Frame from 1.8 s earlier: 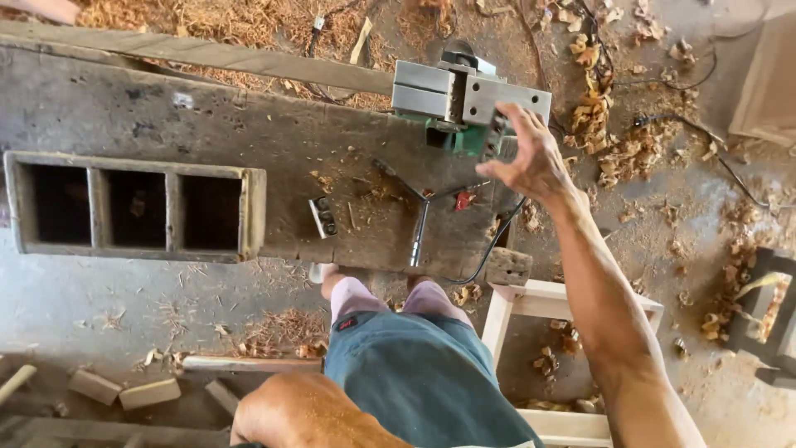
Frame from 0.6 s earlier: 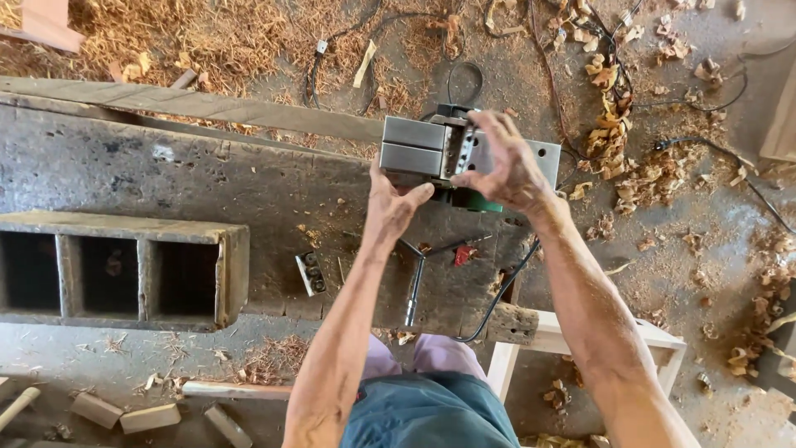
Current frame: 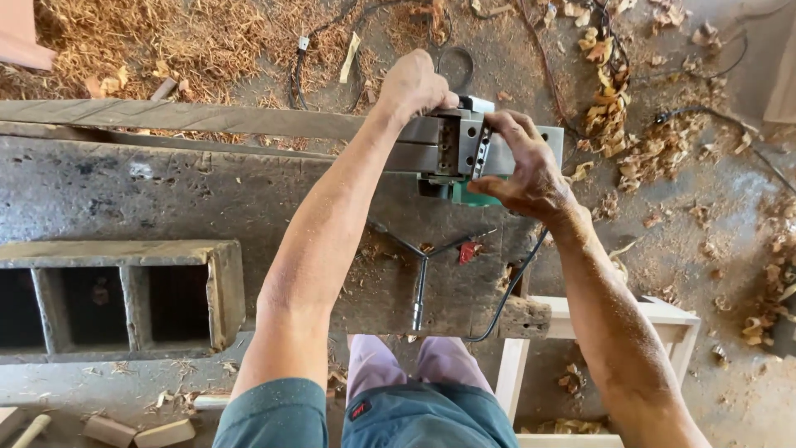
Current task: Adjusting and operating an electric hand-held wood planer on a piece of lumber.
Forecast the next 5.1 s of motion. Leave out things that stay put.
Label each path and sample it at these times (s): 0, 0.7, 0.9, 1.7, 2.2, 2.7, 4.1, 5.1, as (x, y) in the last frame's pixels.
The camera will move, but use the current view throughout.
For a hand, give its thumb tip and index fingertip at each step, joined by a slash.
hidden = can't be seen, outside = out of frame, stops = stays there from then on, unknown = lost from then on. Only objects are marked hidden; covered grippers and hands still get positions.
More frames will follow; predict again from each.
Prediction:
green and silver electric planer: (470, 149) (469, 158) (470, 160) (469, 157) (470, 157) (465, 155) (467, 151) (457, 158)
planer blade with perforated strip: (481, 152) (447, 155) (453, 157) (445, 150) (447, 152) (444, 146) (450, 145) (442, 150)
left hand: (452, 99)/(427, 96) (445, 107)/(443, 113) (439, 104)/(430, 117) (434, 99)/(433, 114) (436, 102)/(440, 114) (430, 102)/(438, 110) (431, 101)/(440, 105) (419, 107)/(420, 113)
right hand: (466, 191)/(488, 116) (446, 193)/(443, 121) (458, 186)/(453, 119) (443, 190)/(446, 121) (444, 174)/(447, 137) (456, 150)/(458, 129) (457, 161)/(455, 138) (448, 163)/(447, 127)

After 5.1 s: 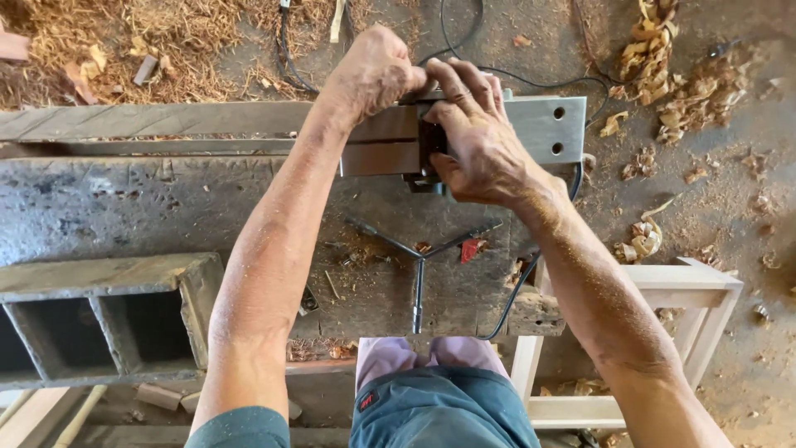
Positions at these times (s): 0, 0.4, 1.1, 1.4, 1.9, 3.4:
left hand: (409, 75)/(410, 83) (416, 82)/(413, 85) (417, 75)/(433, 82) (413, 67)/(426, 73) (413, 67)/(401, 71) (419, 109)/(423, 85)
right hand: (438, 158)/(434, 114) (426, 164)/(432, 120) (526, 87)/(526, 86) (466, 125)/(465, 115) (434, 148)/(435, 121) (457, 141)/(474, 136)

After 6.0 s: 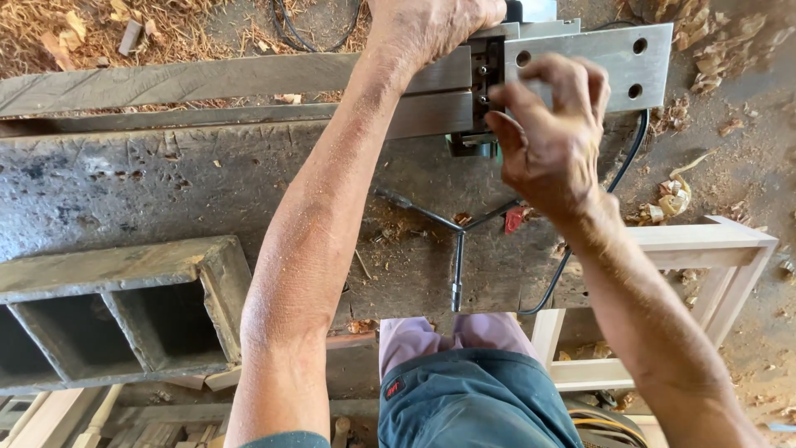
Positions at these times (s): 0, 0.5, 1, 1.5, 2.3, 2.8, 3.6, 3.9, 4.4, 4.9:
green and silver electric planer: hidden hidden hidden (553, 97) (538, 85) (556, 68) (530, 118) (477, 154) stops
right hand: (495, 111)/(502, 108) (505, 117)/(499, 75) (511, 101)/(515, 77) (497, 117)/(503, 105) (494, 104)/(498, 98) (548, 151)/(557, 144) (427, 246)/(425, 243) (350, 286)/(331, 268) (358, 301)/(344, 285) (298, 266)/(240, 230)

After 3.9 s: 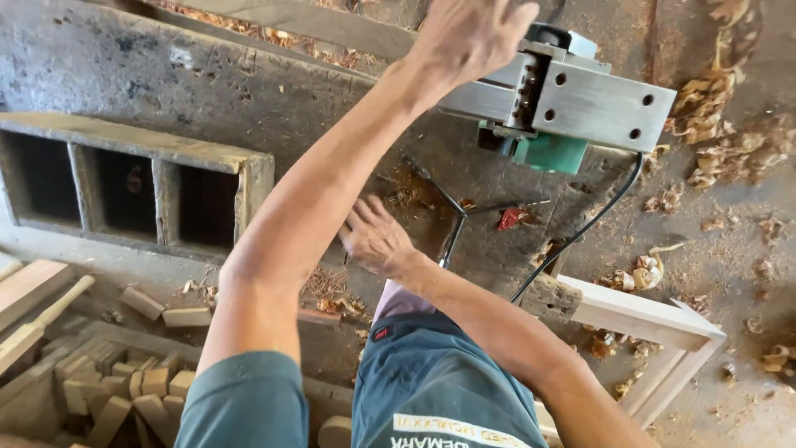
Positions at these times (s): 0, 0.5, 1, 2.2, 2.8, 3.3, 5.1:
green and silver electric planer: (553, 100) (553, 100) (553, 100) (543, 74) (549, 69) (547, 74) (554, 85)
scalloped metal blade clamp plate: hidden hidden hidden (536, 54) (545, 48) (534, 53) (519, 75)
left hand: (523, 13)/(499, 18) (304, 173)/(301, 174) (298, 218)/(308, 217) (504, 112)/outside (503, 108)/outside (499, 108)/outside (503, 95)/(521, 38)
right hand: (350, 239)/(338, 219) (355, 253)/(346, 236) (310, 207)/(269, 158) (515, 108)/(535, 18) (521, 108)/(548, 16) (514, 112)/(541, 21) (428, 204)/(426, 203)

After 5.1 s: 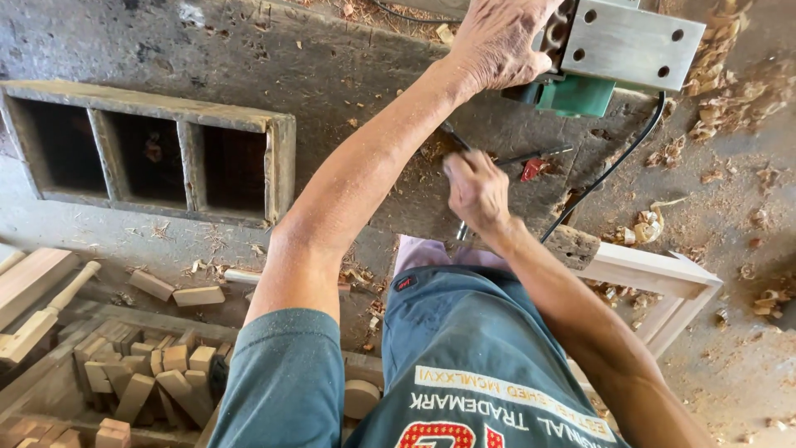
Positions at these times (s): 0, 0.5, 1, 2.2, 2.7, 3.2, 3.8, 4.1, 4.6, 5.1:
green and silver electric planer: (585, 47) (578, 44) (580, 38) (575, 45) (567, 49) (568, 45) stops
scalloped metal blade clamp plate: (557, 30) (550, 29) (553, 28) (549, 34) (541, 42) (545, 41) (548, 45) (549, 45) (546, 47) (552, 42)
small metal bolt: (448, 162) (459, 141) (569, 15) (551, 15) hidden hidden hidden hidden hidden hidden
left hand: (534, 56)/outside (531, 61)/outside (538, 70)/outside (530, 67)/outside (521, 69)/outside (524, 66)/outside (525, 69)/outside (526, 69)/outside (521, 67)/outside (529, 74)/outside
right hand: (452, 167)/(450, 166) (468, 145)/(465, 141) (585, 14)/(582, 12) (552, 18)/(560, 9) (560, 23)/(568, 17) (547, 17)/(568, 16) (551, 7)/(576, 12) (551, 9)/(578, 12) (551, 10)/(573, 12) (561, 19)/(573, 6)

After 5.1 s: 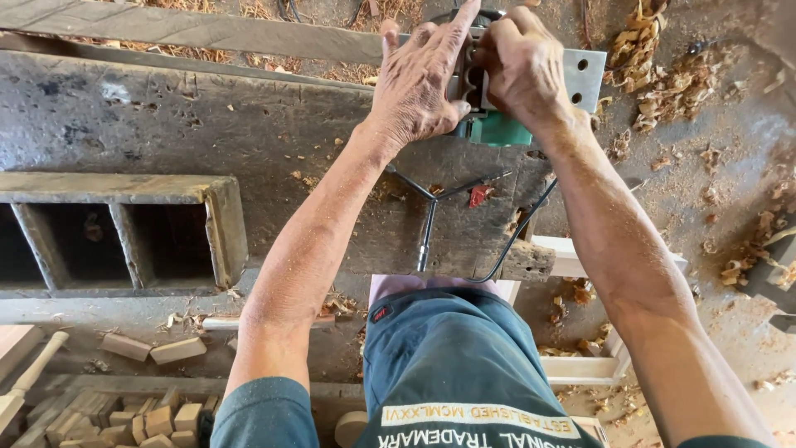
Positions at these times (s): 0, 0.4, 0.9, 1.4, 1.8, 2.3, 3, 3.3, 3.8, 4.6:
left hand: (460, 108)/outside (460, 108)/outside (462, 111)/(472, 1) (462, 99)/outside (459, 100)/outside (452, 129)/(466, 53) (481, 4)/(437, 28) (483, 7)/(445, 13) (481, 9)/(449, 5) (476, 9)/(450, 8)
right hand: (481, 54)/(491, 41) (474, 46)/(498, 45) (478, 50)/(501, 50) (491, 42)/(503, 41) (481, 50)/(480, 37) (480, 52)/(487, 40) (483, 49)/(493, 43) (482, 51)/(491, 33) (472, 42)/(493, 39) (474, 42)/(493, 38)

